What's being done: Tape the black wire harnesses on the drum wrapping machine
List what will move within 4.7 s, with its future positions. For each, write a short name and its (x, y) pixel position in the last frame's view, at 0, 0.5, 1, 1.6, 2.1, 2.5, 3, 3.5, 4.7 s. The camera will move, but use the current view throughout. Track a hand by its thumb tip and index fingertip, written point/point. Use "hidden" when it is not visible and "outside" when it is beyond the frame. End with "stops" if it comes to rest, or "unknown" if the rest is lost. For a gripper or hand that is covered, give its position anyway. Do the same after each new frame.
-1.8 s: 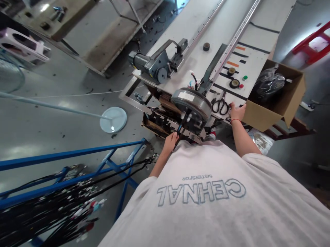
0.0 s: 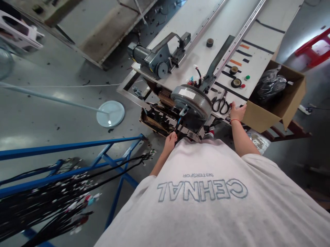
black wire harness: (182, 117) (182, 117) (182, 116) (181, 122) (182, 119) (182, 118) (179, 123) (180, 119) hidden
left hand: (174, 132)/(175, 140) (176, 129)/(177, 137) (181, 125)/(180, 132) (177, 134)/(176, 138) (179, 124)/(182, 127) (180, 124)/(182, 128) (173, 138)/(173, 140) (175, 131)/(176, 134) unknown

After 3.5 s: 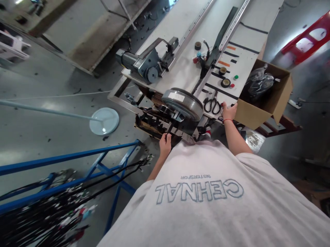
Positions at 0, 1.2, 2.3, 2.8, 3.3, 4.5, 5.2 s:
black wire harness: (173, 122) hidden (196, 88) (202, 75) (199, 84) (196, 78) (197, 84)
black-handled scissors: (212, 104) (212, 104) (212, 104) (212, 104) (212, 104) (185, 129) (207, 106)
right hand: (224, 102)/(236, 103) (224, 103)/(236, 104) (224, 104)/(236, 103) (176, 76)/(180, 86) unknown

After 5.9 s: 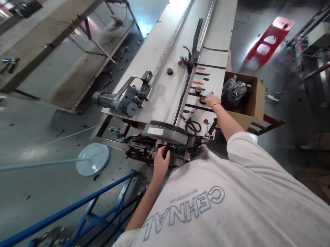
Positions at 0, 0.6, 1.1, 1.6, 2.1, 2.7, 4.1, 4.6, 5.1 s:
black wire harness: (179, 110) (179, 108) (172, 107) (173, 107) (177, 107) (178, 106) (179, 105) (175, 104) (178, 104)
left hand: (168, 151)/(167, 147) (162, 166)/(159, 173) (150, 151)/(156, 152) (155, 150)/(160, 150) (164, 153)/(165, 152) (164, 163)/(165, 169) (165, 171)/(164, 173) (160, 169)/(160, 177) (165, 155)/(166, 158)
right hand: (206, 98)/(210, 95) (206, 98)/(209, 95) (166, 157)/(162, 150) (166, 147)/(161, 144) (154, 148)/(150, 136) (207, 116)/(220, 112) stops

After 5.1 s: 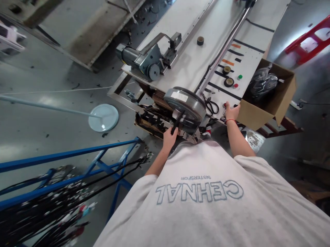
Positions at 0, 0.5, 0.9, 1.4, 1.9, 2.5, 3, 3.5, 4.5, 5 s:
black wire harness: (203, 80) (202, 82) (202, 81) (202, 78) (205, 76) (206, 74) (208, 73) (208, 69) (213, 60) (216, 59)
left hand: (176, 128)/(176, 132) (176, 134)/(175, 136) (168, 141)/(166, 146) (176, 128)/(175, 134) (176, 130)/(176, 134) (169, 142)/(169, 146) (175, 130)/(174, 135) (175, 119)/(178, 130) (182, 128)/(182, 133) (177, 127)/(180, 131)

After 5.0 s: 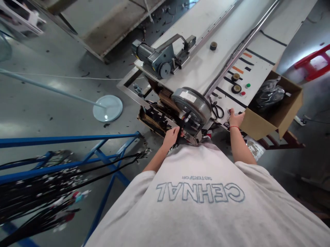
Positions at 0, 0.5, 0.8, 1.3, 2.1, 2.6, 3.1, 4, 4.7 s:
black wire harness: (227, 66) (230, 66) (232, 67) (236, 59) (234, 67) (240, 55) (240, 61) hidden (222, 65)
black-handled scissors: (217, 110) (217, 110) (217, 110) (217, 110) (217, 110) (217, 110) (216, 118) (216, 139) (219, 107)
left hand: (180, 127)/(182, 131) (181, 120)/(182, 127) (179, 122)/(180, 127) (180, 119)/(182, 128) (180, 120)/(181, 127) (181, 122)/(176, 127) (189, 119)/(183, 121) unknown
right hand: (232, 109)/(243, 112) (232, 109)/(243, 112) (231, 107)/(243, 104) (188, 81)/(191, 88) (228, 113)/(229, 111) (192, 83)/(192, 85) (210, 108)/(208, 109) (210, 128)/(210, 143) (202, 117)/(205, 125)

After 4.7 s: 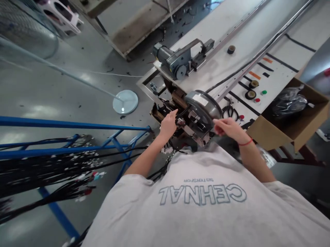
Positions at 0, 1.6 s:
black wire harness: (238, 70) (228, 86)
left hand: (174, 122)/(179, 110) (185, 127)/(186, 131)
right hand: (211, 120)/(213, 129) (177, 130)/(179, 134)

